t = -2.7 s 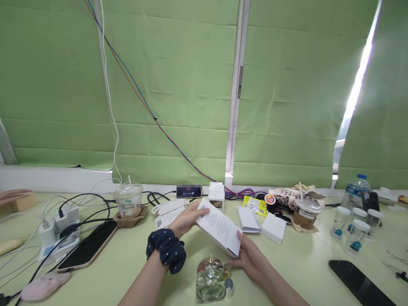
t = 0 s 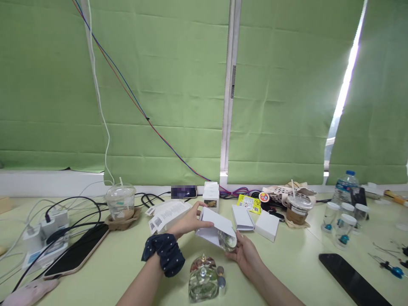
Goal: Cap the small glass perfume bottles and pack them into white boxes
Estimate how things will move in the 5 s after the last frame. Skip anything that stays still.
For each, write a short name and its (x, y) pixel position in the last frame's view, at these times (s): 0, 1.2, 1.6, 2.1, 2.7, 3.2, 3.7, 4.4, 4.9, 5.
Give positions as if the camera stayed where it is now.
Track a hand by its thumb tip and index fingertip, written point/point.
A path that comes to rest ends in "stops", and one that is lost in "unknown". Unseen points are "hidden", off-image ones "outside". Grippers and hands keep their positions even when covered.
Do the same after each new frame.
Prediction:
white cardboard insert: (214, 227) (250, 205) stops
round greenish glass perfume bottle: (228, 241) (219, 238) (214, 241) (208, 242) (202, 250) (203, 254) (204, 263) (203, 269) stops
silver perfume cap: hidden (232, 244) (227, 243) (223, 246) (219, 254) (218, 259) (220, 268) (220, 275) stops
round pale green glass perfume bottle: (203, 286) (203, 286) (203, 286) (203, 286) (203, 286) (203, 286) (203, 295) (203, 298) hidden hidden
round pinkish glass perfume bottle: (203, 264) (203, 264) (203, 264) (203, 264) (203, 264) (203, 264) (203, 276) (202, 284) stops
rose-gold perfume cap: (220, 271) (220, 271) (220, 271) (220, 271) (220, 271) (220, 272) (220, 280) (221, 286) stops
silver perfume cap: (221, 284) (221, 284) (221, 284) (221, 284) (221, 284) (221, 285) (222, 290) (223, 297) hidden hidden
left hand: (213, 223)/(207, 208) (223, 242)/(222, 240) (219, 241)/(220, 243) (209, 246)/(212, 243) (192, 254)/(202, 245) (192, 259)/(205, 250) (191, 267)/(206, 259) (205, 216)/(205, 212) (210, 213)/(208, 204) (210, 213)/(207, 205)
right hand: (234, 230)/(233, 232) (229, 229)/(229, 240) (224, 235)/(226, 241) (223, 243)/(224, 242) (217, 258)/(215, 252) (223, 303)/(212, 251) outside/(209, 264) (221, 299)/(210, 264) (220, 243)/(219, 251) (220, 244)/(219, 251)

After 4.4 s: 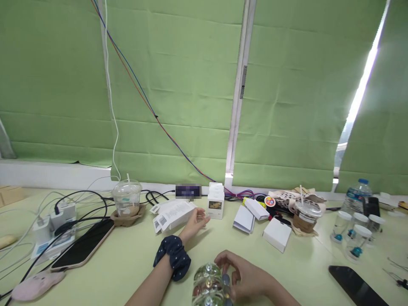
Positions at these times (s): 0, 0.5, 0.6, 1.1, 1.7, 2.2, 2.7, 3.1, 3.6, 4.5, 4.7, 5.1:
white printed perfume carton: (215, 207) (215, 207) (215, 207) (219, 215) (223, 239) (221, 237) (220, 233) (221, 233) (224, 233) stops
left hand: (210, 217)/(210, 212) (215, 214)/(213, 204) (215, 214)/(212, 206) (215, 226)/(215, 218) (217, 256)/(219, 221) (215, 253)/(216, 220) (213, 250)/(213, 218) (214, 233)/(212, 225) (215, 231)/(210, 226) (214, 231)/(213, 226) (214, 234)/(212, 228) (215, 236)/(210, 231)
right hand: (227, 305)/(216, 266) (226, 246)/(224, 253) (226, 247)/(224, 254) (232, 235)/(227, 238) (232, 238)/(238, 235) (235, 240)/(239, 234) (237, 238)/(242, 239) (234, 239)/(233, 238) (232, 241)/(232, 238) (232, 243)/(230, 238) (234, 241)/(232, 237) (235, 240)/(233, 234)

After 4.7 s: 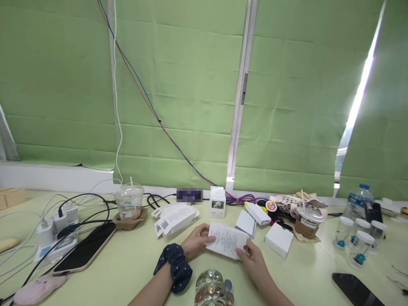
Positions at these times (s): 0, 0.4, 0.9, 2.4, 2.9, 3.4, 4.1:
white printed perfume carton: (227, 241) (227, 240) (225, 237) hidden (170, 200) stops
white cardboard insert: hidden hidden hidden (234, 237) (234, 237) (220, 211) (233, 213)
round glass perfume bottle with gold sprayer: hidden hidden hidden hidden hidden (238, 239) (227, 241)
right hand: (236, 246)/(234, 242) (237, 244)/(235, 239) (237, 245)/(234, 238) (241, 237)/(245, 246) (243, 237)/(243, 247) (244, 230)/(239, 246) (237, 240)/(232, 248)

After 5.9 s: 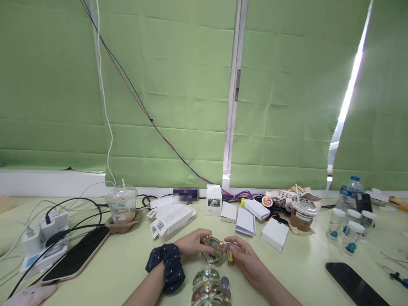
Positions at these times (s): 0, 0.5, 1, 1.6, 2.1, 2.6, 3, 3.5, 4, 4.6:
round glass perfume bottle with gold sprayer: (212, 250) (204, 255) (204, 262) (207, 267) (206, 271) stops
gold perfume cap: (229, 254) (222, 267) (220, 266) (223, 271) (223, 276) stops
white printed perfume carton: (214, 205) (214, 205) (214, 205) (214, 205) (214, 205) (214, 205) (221, 201) (229, 223) (228, 238) (224, 239)
left hand: (216, 253)/(211, 247) (198, 267)/(199, 249) (189, 275)/(202, 257) (197, 260)/(205, 263) (211, 226)/(209, 225) (213, 212)/(210, 206) (213, 209)/(211, 207) (211, 239)/(208, 230) (217, 260)/(216, 223) (214, 258)/(215, 222)
right hand: (231, 247)/(226, 243) (223, 268)/(222, 259) (223, 269)/(218, 262) (223, 265)/(217, 268) (223, 260)/(219, 266) (223, 254)/(222, 262) (223, 252)/(222, 260) (234, 232)/(232, 231) (230, 242)/(236, 236) (232, 240)/(240, 237)

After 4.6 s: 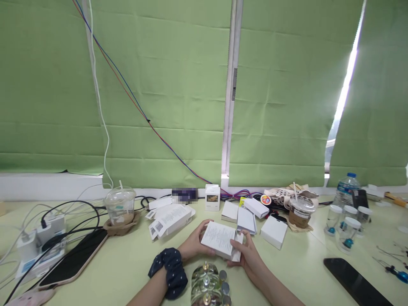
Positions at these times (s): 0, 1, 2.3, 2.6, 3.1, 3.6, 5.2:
white printed perfume carton: (219, 239) (217, 234) (216, 234) (218, 231) (195, 212) (164, 205) (158, 206)
white cardboard insert: hidden hidden hidden (239, 242) (231, 240) (229, 241) (260, 231)
left hand: (213, 258)/(213, 222) (209, 233)/(210, 230) (211, 231)/(211, 226) (210, 225)/(210, 222) (187, 205)/(187, 203) (158, 200)/(142, 196) (228, 246)/(233, 224)
right hand: (231, 239)/(239, 236) (235, 239)/(233, 240) (235, 238)/(235, 237) (238, 231)/(239, 232) (234, 233)/(234, 235) (235, 234)/(233, 238) (239, 229)/(237, 239)

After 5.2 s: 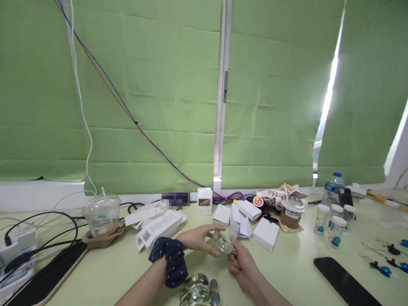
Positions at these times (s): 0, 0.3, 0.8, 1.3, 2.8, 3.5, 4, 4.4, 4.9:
round clear glass perfume bottle: (222, 243) (216, 240) (205, 253) (206, 251) (194, 264) stops
shiny silver perfume cap: (233, 253) (227, 254) (222, 255) (226, 258) (215, 272) stops
white printed perfume carton: (204, 204) (204, 204) (204, 204) (204, 204) (205, 202) (209, 211) (221, 236) (213, 237) (213, 230)
left hand: (220, 254)/(225, 230) (219, 246)/(216, 240) (207, 259)/(203, 245) (207, 257)/(204, 243) (206, 199)/(205, 194) (204, 216)/(205, 214) (216, 252)/(225, 234) (205, 259)/(213, 213) (209, 248)/(209, 210)
right hand: (232, 235)/(230, 245) (227, 239)/(226, 249) (221, 247)/(220, 250) (221, 243)/(220, 255) (213, 269)/(214, 265) (220, 252)/(220, 243) (228, 229)/(227, 225) (228, 242)/(222, 224) (229, 234)/(231, 235)

